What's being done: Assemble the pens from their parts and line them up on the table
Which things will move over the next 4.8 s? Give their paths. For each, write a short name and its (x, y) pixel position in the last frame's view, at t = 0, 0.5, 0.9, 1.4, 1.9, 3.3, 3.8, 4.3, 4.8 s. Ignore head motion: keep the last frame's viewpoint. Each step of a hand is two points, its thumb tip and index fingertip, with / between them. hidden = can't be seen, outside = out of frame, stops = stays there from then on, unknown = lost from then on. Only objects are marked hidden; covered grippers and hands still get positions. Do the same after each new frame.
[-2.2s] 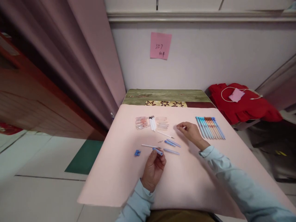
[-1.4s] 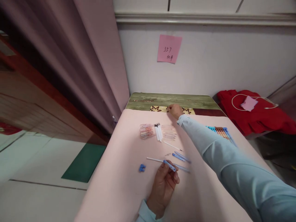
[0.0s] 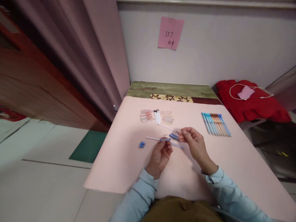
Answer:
short blue pen section: (165, 139) (166, 141) (168, 143) (169, 144) (166, 141) (161, 140) (160, 138) (159, 138) (156, 137)
pale blue pen barrel: (175, 135) (175, 135) (175, 135) (175, 135) (175, 135) (175, 135) (181, 135) (171, 142) (167, 140)
left hand: (165, 140)/(166, 139) (167, 142)/(168, 141) (168, 143)/(169, 143) (170, 143)/(172, 145) (164, 140)/(167, 141) (159, 140)/(161, 140) (160, 139)/(163, 138) (159, 140)/(162, 139) (156, 139)/(159, 138)
right hand: (183, 131)/(181, 131) (179, 142)/(177, 140) (176, 145)/(174, 142) (175, 147)/(173, 142) (187, 141)/(184, 139) (194, 139)/(192, 138) (188, 140)/(187, 139) (180, 143)/(178, 142) (178, 130)/(178, 131)

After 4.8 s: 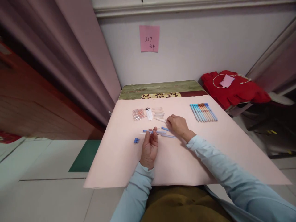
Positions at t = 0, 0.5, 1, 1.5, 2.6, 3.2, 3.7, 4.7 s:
short blue pen section: (148, 131) (148, 131) (149, 131) (149, 131) (150, 131) (151, 132) (153, 132) (154, 132)
pale blue pen barrel: (160, 133) (161, 132) (161, 133) (161, 133) (163, 135) (163, 136) (178, 132) (168, 137)
white pen refill: (162, 120) (178, 134) (182, 132) (176, 136) (179, 141) (171, 139) hidden hidden
left hand: (149, 133)/(150, 131) (149, 133)/(151, 130) (150, 133)/(151, 131) (150, 133)/(152, 131) (150, 133)/(153, 131) (151, 133)/(154, 130) (154, 131)/(157, 132) (159, 132)/(160, 133)
right hand: (169, 122)/(169, 124) (177, 137)/(176, 138) (178, 134)/(178, 132) (172, 137)/(171, 134) (173, 141)/(171, 138) (166, 140)/(166, 130) (172, 135)/(174, 132) (168, 137)/(169, 137)

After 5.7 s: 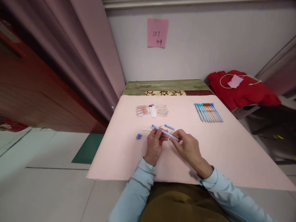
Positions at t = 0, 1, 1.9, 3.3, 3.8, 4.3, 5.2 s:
short blue pen section: (156, 128) (156, 128) (159, 129) (162, 132) (162, 133) (163, 133) (222, 103)
pale blue pen barrel: (170, 135) (170, 135) (168, 138) (174, 136) (173, 137) (172, 138) (225, 110)
small blue pen clicker cap: (139, 135) (139, 135) (139, 135) (154, 128) (156, 130) (159, 130) (221, 99)
left hand: (162, 129)/(162, 130) (162, 129)/(163, 131) (165, 131)/(165, 135) (158, 128)/(155, 127) (159, 130)/(156, 128) (159, 130)/(159, 127) (165, 145)/(161, 141)
right hand: (171, 138)/(174, 137) (170, 137)/(174, 137) (170, 142)/(172, 146) (177, 139)/(176, 136) (176, 140)/(176, 137) (175, 140)/(176, 138) (227, 112)/(227, 114)

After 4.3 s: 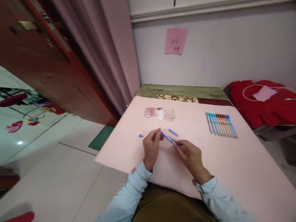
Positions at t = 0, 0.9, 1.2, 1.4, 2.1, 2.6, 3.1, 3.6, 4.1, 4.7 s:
short blue pen section: (165, 136) (241, 116) (233, 118) (230, 118) (233, 120) stops
pale blue pen barrel: (173, 142) (244, 125) (236, 127) (233, 127) (238, 131) stops
short blue pen section: (173, 132) (173, 132) (173, 132) (173, 132) (174, 132) (174, 132) (173, 132) (172, 130) (130, 126) (135, 128)
small blue pen clicker cap: (161, 132) (240, 112) (233, 113) (230, 114) (231, 117) stops
left hand: (160, 132)/(161, 130) (164, 147)/(162, 144) (165, 147)/(163, 144) (165, 147)/(164, 145) (161, 148)/(162, 145) (139, 137)/(141, 133) (160, 130)/(161, 131) (173, 134)/(172, 132) (128, 126)/(130, 124) (133, 126)/(134, 126)
right hand: (176, 145)/(177, 144) (245, 128)/(245, 130) (238, 125)/(238, 127) (238, 124)/(238, 126) (179, 129)/(178, 130) (179, 132)/(178, 132) (176, 132)/(177, 131) (176, 133)/(175, 132) (180, 131)/(179, 131) (164, 122)/(163, 122)

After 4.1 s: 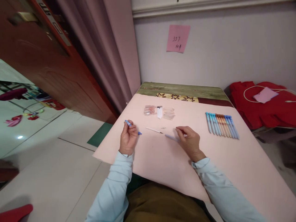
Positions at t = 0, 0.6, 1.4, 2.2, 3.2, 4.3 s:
short blue pen section: (129, 123) (133, 125) (133, 125) (133, 125) (156, 130) (156, 129)
left hand: (126, 123)/(128, 121) (131, 123)/(133, 124) (131, 123)/(132, 123) (132, 123)/(133, 123) (154, 130)/(155, 128) (153, 128)/(154, 128)
right hand: (178, 129)/(177, 129) (162, 121)/(162, 121) (162, 121)/(161, 121) (160, 120)/(164, 122) (173, 128)/(172, 129) (180, 132)/(181, 133)

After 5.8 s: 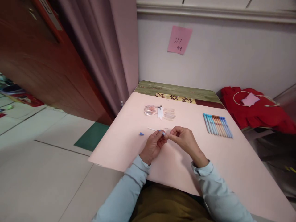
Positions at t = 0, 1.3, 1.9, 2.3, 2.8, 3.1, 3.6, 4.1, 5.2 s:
left hand: (163, 131)/(164, 132) (160, 129)/(162, 129) (157, 129)/(157, 129) (157, 129)/(157, 128) (158, 129)/(160, 130) (158, 130)/(160, 131) (158, 131)/(160, 133) (161, 131)/(162, 133) (165, 134)/(166, 137)
right hand: (165, 135)/(171, 138) (169, 128)/(170, 130) (174, 129)/(174, 131) (166, 130)/(165, 133) (172, 131)/(171, 133) (167, 134)/(166, 137) (162, 136)/(165, 137) (167, 137)/(169, 140) (169, 138)/(168, 135)

